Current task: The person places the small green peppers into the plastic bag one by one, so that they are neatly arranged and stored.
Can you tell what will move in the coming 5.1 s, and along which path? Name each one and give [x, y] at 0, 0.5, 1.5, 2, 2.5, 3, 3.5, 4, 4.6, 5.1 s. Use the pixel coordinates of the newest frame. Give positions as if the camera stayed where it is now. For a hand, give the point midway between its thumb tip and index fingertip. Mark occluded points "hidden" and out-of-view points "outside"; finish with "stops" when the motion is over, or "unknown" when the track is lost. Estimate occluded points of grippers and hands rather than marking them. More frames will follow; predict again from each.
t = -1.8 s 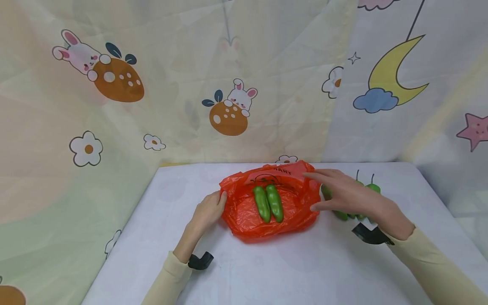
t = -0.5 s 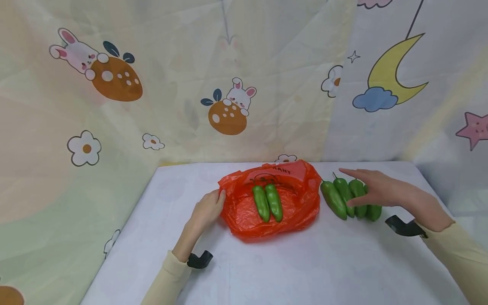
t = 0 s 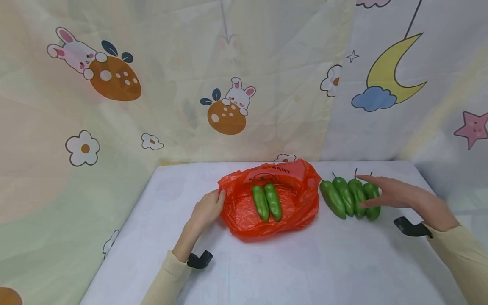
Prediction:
small green pepper: [372, 202] [372, 202] [375, 201] [377, 202] [379, 202] [382, 200] [380, 199] [378, 196] [375, 197] [368, 196]
right hand: [362, 193] [371, 200] [370, 202] [372, 200] [375, 197] [379, 195] [375, 195] [372, 192] [366, 193] [358, 192]

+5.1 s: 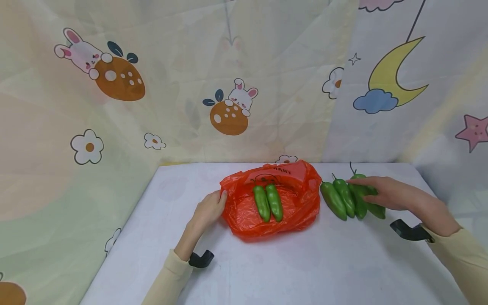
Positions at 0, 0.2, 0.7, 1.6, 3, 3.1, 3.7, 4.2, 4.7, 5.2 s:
small green pepper: [368, 197] [367, 195] [360, 194] [339, 193] [301, 190] [300, 191] [296, 196] [293, 197] [290, 199] [285, 200]
right hand: [359, 194] [357, 193] [350, 193] [330, 191] [290, 187] [289, 188] [286, 195] stops

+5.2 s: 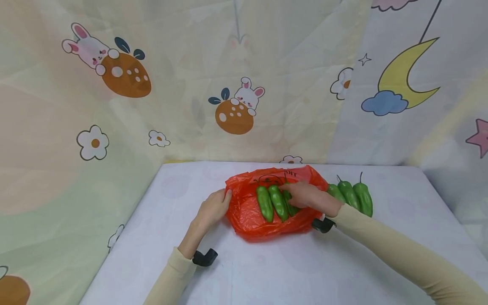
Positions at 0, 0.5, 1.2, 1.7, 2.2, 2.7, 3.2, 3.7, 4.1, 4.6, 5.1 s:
right hand: [287, 196] [286, 197] [283, 196] [284, 196] [288, 194] [297, 192] [309, 191] [321, 190] [334, 192] [349, 192] [357, 193]

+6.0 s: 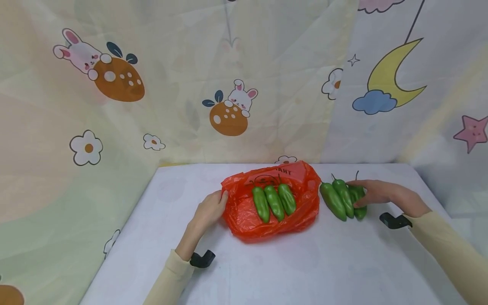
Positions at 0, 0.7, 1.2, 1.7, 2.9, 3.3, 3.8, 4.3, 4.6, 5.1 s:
small green pepper: [359, 201] [362, 201] [362, 200] [363, 199] [367, 197] [367, 195] [365, 194] [364, 192] [363, 191] [359, 190]
right hand: [355, 197] [355, 200] [355, 200] [357, 197] [361, 193] [360, 192] [357, 190] [355, 188] [354, 188] [350, 188]

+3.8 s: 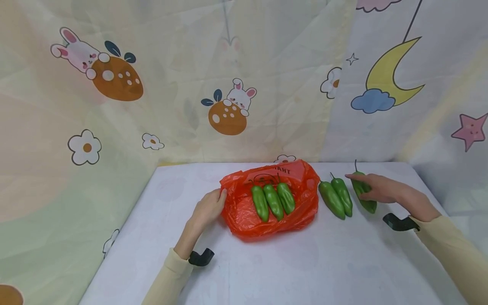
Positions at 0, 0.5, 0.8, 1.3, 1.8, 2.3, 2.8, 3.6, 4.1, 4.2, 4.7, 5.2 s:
small green pepper: [364, 192] [363, 190] [361, 190] [358, 189] [354, 188] [349, 188] [338, 189] [324, 194] [317, 195] [313, 195] [296, 197] [288, 197]
right hand: [356, 189] [354, 187] [352, 187] [349, 187] [345, 186] [338, 185] [328, 187] [312, 193] [304, 191] [301, 193] [284, 197] [280, 197]

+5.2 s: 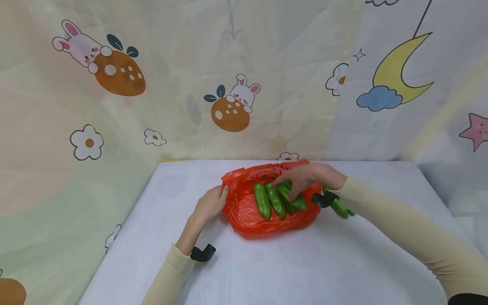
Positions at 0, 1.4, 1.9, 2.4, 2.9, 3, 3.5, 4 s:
right hand: [283, 196] [274, 192] [274, 189] [279, 191] [283, 191] [284, 190] [289, 188] [294, 187]

